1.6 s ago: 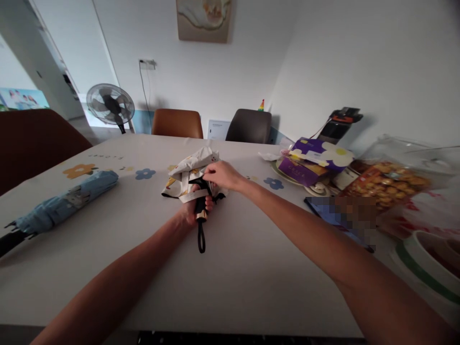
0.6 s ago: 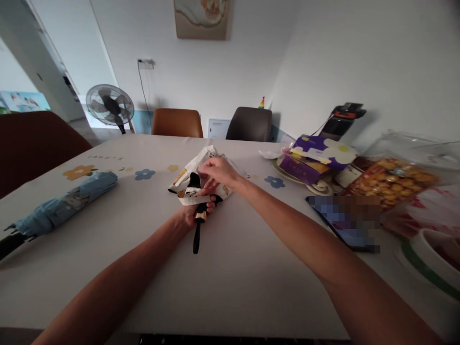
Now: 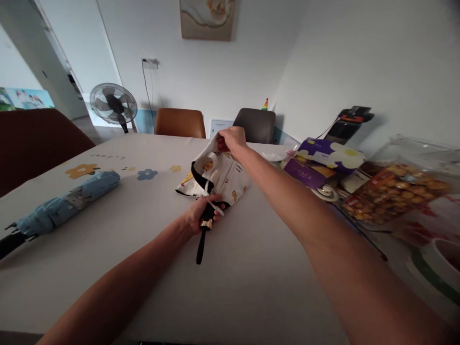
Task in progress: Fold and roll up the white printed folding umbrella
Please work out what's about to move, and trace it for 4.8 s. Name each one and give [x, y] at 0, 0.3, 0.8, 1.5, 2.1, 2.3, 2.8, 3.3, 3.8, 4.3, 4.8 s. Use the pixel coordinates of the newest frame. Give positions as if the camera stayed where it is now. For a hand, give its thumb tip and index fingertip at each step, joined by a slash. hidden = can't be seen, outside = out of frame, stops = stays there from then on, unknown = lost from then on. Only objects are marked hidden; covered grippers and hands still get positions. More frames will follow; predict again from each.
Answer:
white printed folding umbrella: [214, 178] [211, 183] [215, 185] [219, 164] [229, 174] [228, 175] [217, 173] [214, 178] [225, 179] [219, 182] [223, 183]
left hand: [221, 197]/[219, 203] [220, 197]/[219, 202] [222, 197]/[221, 205] [221, 193]/[215, 205] [233, 208]/[233, 202] [232, 212]/[232, 204] [222, 197]/[217, 198] [220, 197]/[217, 196] [223, 200]/[220, 200] [224, 196]/[226, 204] [222, 193]/[228, 202]
right hand: [218, 135]/[217, 136] [196, 150]/[195, 145] [187, 183]/[192, 184] [256, 168]/[240, 176] [232, 168]/[230, 167] [229, 170]/[228, 169] unknown

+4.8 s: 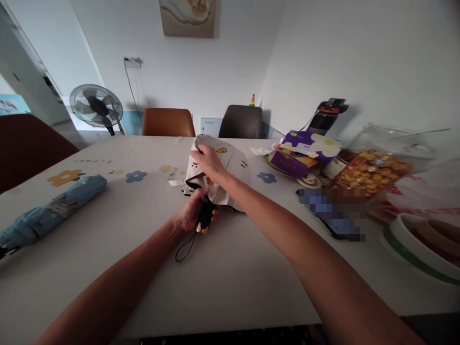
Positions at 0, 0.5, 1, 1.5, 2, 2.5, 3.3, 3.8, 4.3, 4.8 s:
left hand: [210, 188]/[217, 197] [220, 194]/[217, 201] [210, 188]/[211, 194] [212, 190]/[212, 196] [213, 190]/[212, 197] [211, 190]/[216, 194] [207, 188]/[216, 192] [207, 193]/[216, 194] [209, 196]/[217, 195] [213, 196]/[219, 199]
right hand: [194, 152]/[199, 158] [176, 144]/[180, 139] [254, 177]/[255, 176] [246, 184]/[244, 186] [248, 182]/[244, 177] [231, 151]/[222, 153] [234, 145]/[227, 144] [222, 140]/[216, 149] [217, 154]/[212, 150] [231, 147]/[231, 156]

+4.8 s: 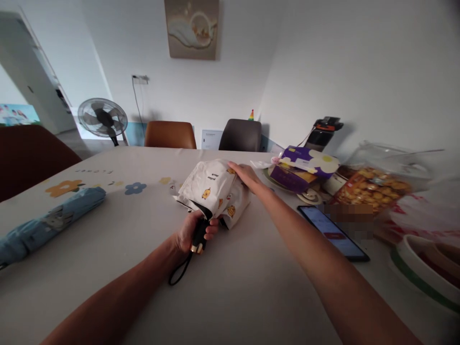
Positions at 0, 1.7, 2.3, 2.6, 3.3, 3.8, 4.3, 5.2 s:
white printed folding umbrella: [211, 194] [222, 197] [213, 192] [207, 189] [206, 188] [211, 188] [208, 189] [199, 190]
left hand: [211, 212]/[218, 215] [224, 216]/[225, 218] [212, 203]/[213, 212] [209, 201]/[209, 208] [207, 201]/[210, 208] [210, 202]/[213, 211] [208, 202]/[211, 209] [204, 210]/[212, 209]
right hand: [230, 162]/[231, 170] [224, 164]/[231, 165] [246, 175]/[247, 177] [245, 199]/[246, 208] [239, 203]/[240, 208] [262, 186]/[263, 190] [249, 190]/[241, 194] [191, 157]/[193, 150]

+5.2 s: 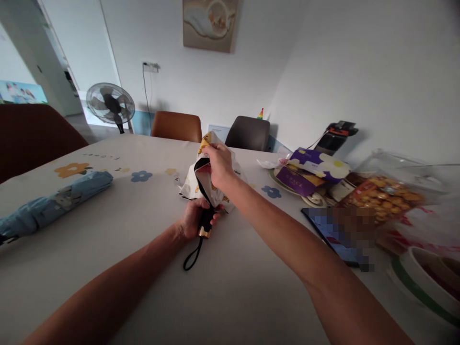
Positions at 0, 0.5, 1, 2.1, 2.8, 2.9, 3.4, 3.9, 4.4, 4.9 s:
white printed folding umbrella: [207, 183] [208, 180] [222, 180] [220, 188] [222, 184] [222, 184] [217, 187] [214, 187] [218, 179] [242, 192]
left hand: [211, 203]/[219, 203] [216, 195]/[218, 208] [218, 193]/[220, 208] [218, 196]/[219, 205] [215, 195]/[218, 207] [215, 195]/[220, 206] [215, 205]/[221, 204] [215, 194]/[220, 206] [208, 187]/[219, 198] [224, 201]/[232, 221]
right hand: [202, 148]/[203, 142] [176, 170]/[176, 168] [260, 179]/[257, 182] [261, 194]/[257, 197] [269, 168]/[269, 171] [265, 161]/[265, 166] [224, 141]/[226, 147] [218, 155]/[222, 155] [243, 200]/[244, 203] [257, 151]/[254, 159]

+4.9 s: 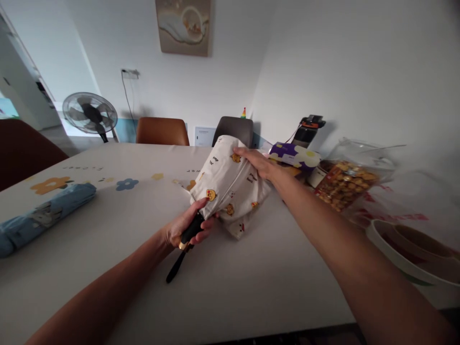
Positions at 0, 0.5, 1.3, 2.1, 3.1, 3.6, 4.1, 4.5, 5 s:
white printed folding umbrella: [224, 188] [228, 191] [215, 185] [213, 186] [210, 188] [205, 185] stops
left hand: [207, 198]/[216, 216] [215, 201]/[221, 219] [213, 206]/[206, 214] [209, 202]/[204, 212] [212, 202]/[214, 219] [201, 196]/[201, 205] [202, 196]/[201, 206] [203, 196]/[205, 207] [210, 201]/[207, 210]
right hand: [234, 148]/[233, 156] [229, 151]/[235, 154] [244, 148]/[244, 162] [235, 168]/[236, 169] [195, 156]/[195, 154] [231, 158]/[234, 152] [232, 180]/[232, 182] [228, 150]/[230, 154] [197, 148]/[197, 148]

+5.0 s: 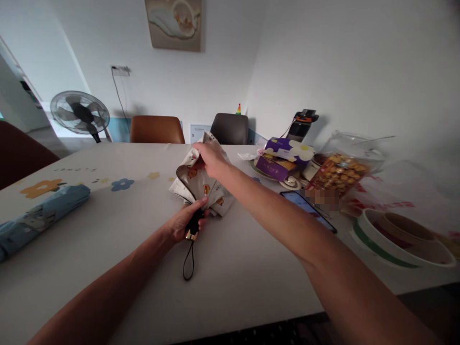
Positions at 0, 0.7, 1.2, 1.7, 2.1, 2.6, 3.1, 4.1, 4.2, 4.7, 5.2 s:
white printed folding umbrella: [201, 182] [202, 182] [201, 182] [207, 182] [208, 183] [200, 184] [194, 184] [199, 187] [202, 190] [210, 191] [204, 180]
left hand: [207, 198]/[205, 207] [200, 195]/[203, 203] [199, 195]/[204, 204] [202, 196]/[206, 209] [204, 198]/[212, 208] [204, 199]/[207, 207] [203, 195]/[202, 203] [198, 196]/[205, 204] [201, 197]/[205, 208] [208, 203]/[201, 212] [192, 189]/[190, 197]
right hand: [192, 146]/[192, 146] [245, 182]/[243, 184] [235, 188]/[236, 190] [250, 177]/[250, 179] [253, 174]/[255, 175] [225, 145]/[228, 144] [186, 150]/[188, 149] [234, 182]/[236, 180] [237, 180]/[240, 178] [239, 173]/[239, 174] [236, 176]/[237, 179]

